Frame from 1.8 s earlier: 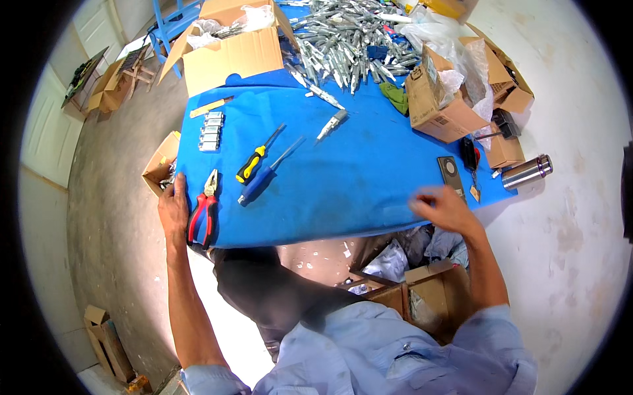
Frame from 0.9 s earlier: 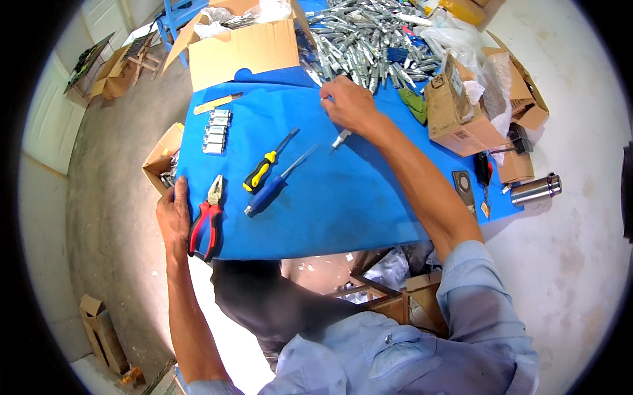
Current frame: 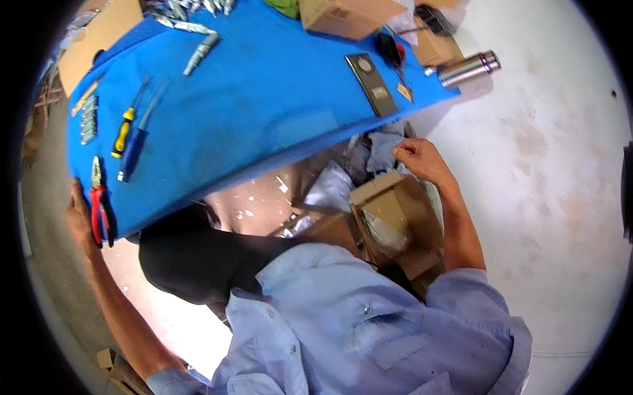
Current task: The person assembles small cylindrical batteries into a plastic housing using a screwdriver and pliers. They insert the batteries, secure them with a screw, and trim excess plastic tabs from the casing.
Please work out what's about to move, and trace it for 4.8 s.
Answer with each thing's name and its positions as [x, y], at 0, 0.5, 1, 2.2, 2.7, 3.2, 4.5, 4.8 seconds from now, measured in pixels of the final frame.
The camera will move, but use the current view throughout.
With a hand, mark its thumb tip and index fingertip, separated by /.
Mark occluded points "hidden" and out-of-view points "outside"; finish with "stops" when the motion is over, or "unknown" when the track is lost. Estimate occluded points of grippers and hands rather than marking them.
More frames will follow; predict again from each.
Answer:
grey metal cylinder unit with white plastic prongs: [205, 46] [205, 46] [209, 60] [173, 68] [169, 106] [165, 122] [158, 157] [160, 163]
white plastic tip piece: [190, 67] [190, 67] hidden hidden [194, 107] hidden [184, 165] [190, 159]
left hand: [77, 180]/[82, 192] [74, 185]/[87, 205] [73, 186]/[89, 209] [66, 200]/[67, 209] [158, 91]/[160, 118] [140, 100]/[162, 133] [134, 140]/[161, 165] [126, 149]/[165, 164]
right hand: [397, 155]/[399, 159] [217, 62]/[221, 56] [203, 66]/[208, 52] [185, 71]/[171, 68] [176, 111]/[163, 99] [173, 131]/[183, 122] [174, 173]/[178, 162] [183, 163]/[185, 160]

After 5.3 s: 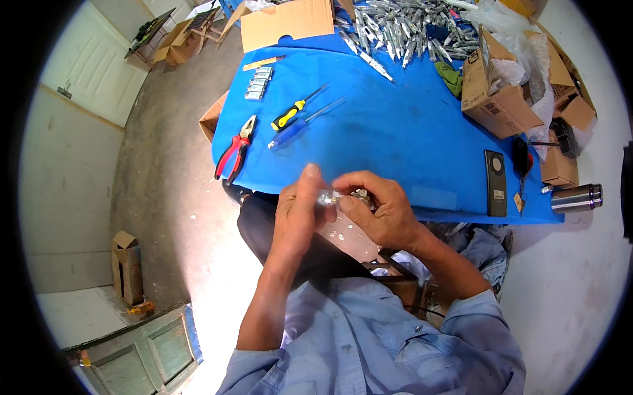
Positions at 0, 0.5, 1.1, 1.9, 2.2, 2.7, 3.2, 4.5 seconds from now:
grey metal cylinder unit with white plastic prongs: [327, 198] [309, 232] [323, 229] [323, 231] [321, 228] [344, 229] [366, 234] [364, 134]
white plastic tip piece: [361, 195] hidden hidden [362, 221] [449, 261] hidden hidden hidden
left hand: [308, 165]/[330, 200] [286, 199]/[313, 225] [305, 210]/[317, 231] [301, 217]/[315, 230] [303, 217]/[316, 228] [332, 218]/[338, 225] [345, 225]/[358, 234] [263, 200]/[258, 194]
right hand: [342, 202]/[338, 192] [323, 232]/[317, 225] [340, 225]/[335, 218] [346, 227]/[341, 212] [438, 264]/[437, 262] [434, 264]/[434, 268] [381, 250]/[379, 232] [373, 128]/[358, 124]

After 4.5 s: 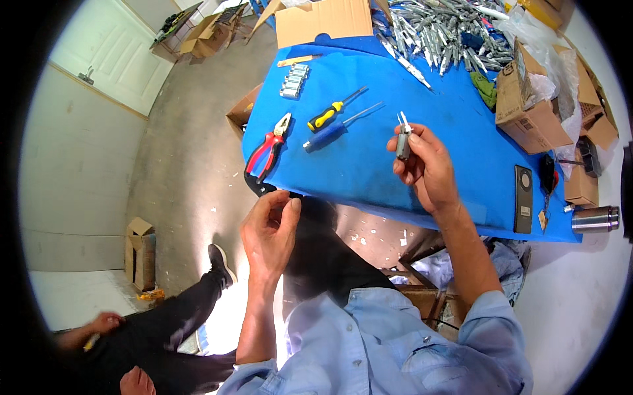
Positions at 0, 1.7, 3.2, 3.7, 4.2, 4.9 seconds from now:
grey metal cylinder unit with white plastic prongs: [404, 141] [395, 96] [395, 101] stops
left hand: [295, 202]/[290, 195] [306, 124]/[299, 114] [323, 149]/[314, 138] stops
right hand: [413, 136]/[398, 131] [401, 88]/[388, 88] [398, 92]/[386, 99] stops

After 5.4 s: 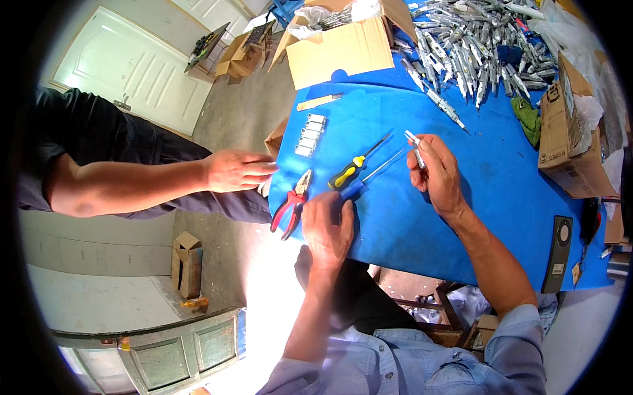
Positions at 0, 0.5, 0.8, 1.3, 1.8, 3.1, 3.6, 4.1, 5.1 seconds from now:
grey metal cylinder unit with white plastic prongs: [417, 153] [415, 147] [420, 148] [428, 139] [412, 149] [426, 143] [411, 150] [408, 149] [400, 159]
blue-handled screwdriver: [359, 183] [359, 183] [364, 183] [349, 195] [366, 201] [390, 124] stops
yellow and black screwdriver: [355, 164] [355, 164] [355, 164] [355, 164] [355, 164] [360, 161] [354, 179] [372, 202] [378, 207]
left hand: [346, 204]/[335, 195] [346, 205]/[338, 195] [352, 201]/[342, 188] [348, 219]/[339, 213] [358, 220]/[360, 209] [358, 167]/[346, 150] [349, 195]/[342, 189] [366, 219]/[360, 200] [383, 216]/[376, 199]
right hand: [424, 143]/[409, 147] [421, 146]/[407, 138] [424, 145]/[411, 140] [430, 138]/[421, 133] [416, 144]/[401, 143] [426, 148]/[415, 139] [409, 157]/[403, 143] [404, 156]/[402, 146] [394, 163]/[399, 150]

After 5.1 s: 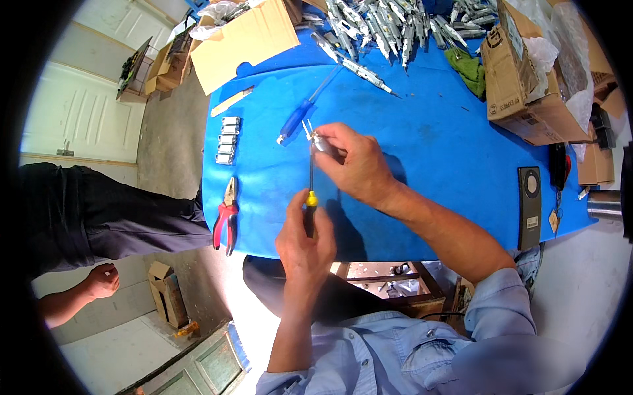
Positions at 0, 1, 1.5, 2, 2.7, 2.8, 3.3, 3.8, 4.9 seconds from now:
yellow and black screwdriver: [312, 200] [313, 203] [315, 204] [315, 203] [305, 193] [307, 192] [313, 180] [309, 176] [301, 169]
left hand: [317, 210]/[306, 193] [321, 211]/[308, 188] [324, 212]/[310, 189] [323, 210]/[316, 191] [308, 198]/[298, 174] [311, 198]/[305, 179] [314, 184]/[333, 193] [310, 181]/[327, 200] [299, 175]/[295, 196]
right hand: [316, 151]/[319, 135] [312, 160]/[309, 147] [315, 155]/[308, 146] [316, 157]/[316, 149] [316, 148]/[320, 143] stops

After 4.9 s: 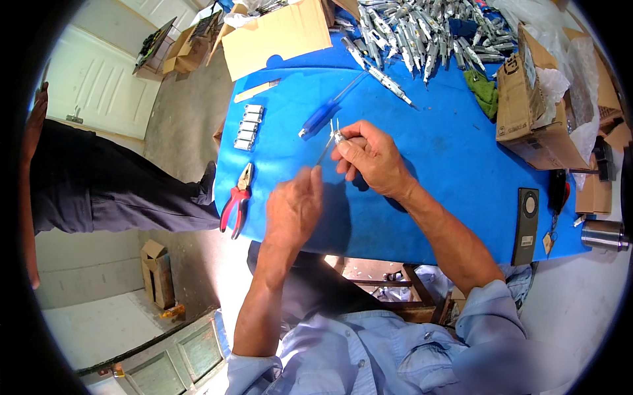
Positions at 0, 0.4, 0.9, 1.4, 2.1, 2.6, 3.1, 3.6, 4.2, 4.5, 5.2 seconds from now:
grey metal cylinder unit with white plastic prongs: [339, 138] [344, 130] [345, 130] [342, 135] [348, 135] [286, 276] [272, 289] [270, 291] [278, 295] [283, 286] [297, 272]
yellow and black screwdriver: [319, 163] [297, 175] [300, 189] stops
red-handled pliers: [238, 197] [238, 197] [238, 197] [223, 223] [265, 298] [270, 309] [268, 320] [273, 319] [280, 317] [276, 312] [252, 312]
left hand: [316, 169]/[309, 188] [304, 176]/[296, 184] [262, 204]/[241, 190] [215, 233]/[235, 230] [294, 308]/[297, 273] [291, 315]/[289, 288] [284, 323]/[282, 305] [297, 323]/[296, 305] [297, 310]/[296, 306] [292, 305]/[287, 297] [274, 309]/[274, 300]
right hand: [339, 144]/[338, 141] [348, 131]/[339, 131] [348, 134]/[341, 133] [341, 147]/[331, 141] [348, 147]/[339, 139] [294, 283]/[281, 271] [290, 290]/[272, 284] [286, 295]/[278, 293] [287, 302]/[284, 295] [290, 294]/[295, 289] [301, 282]/[291, 277]

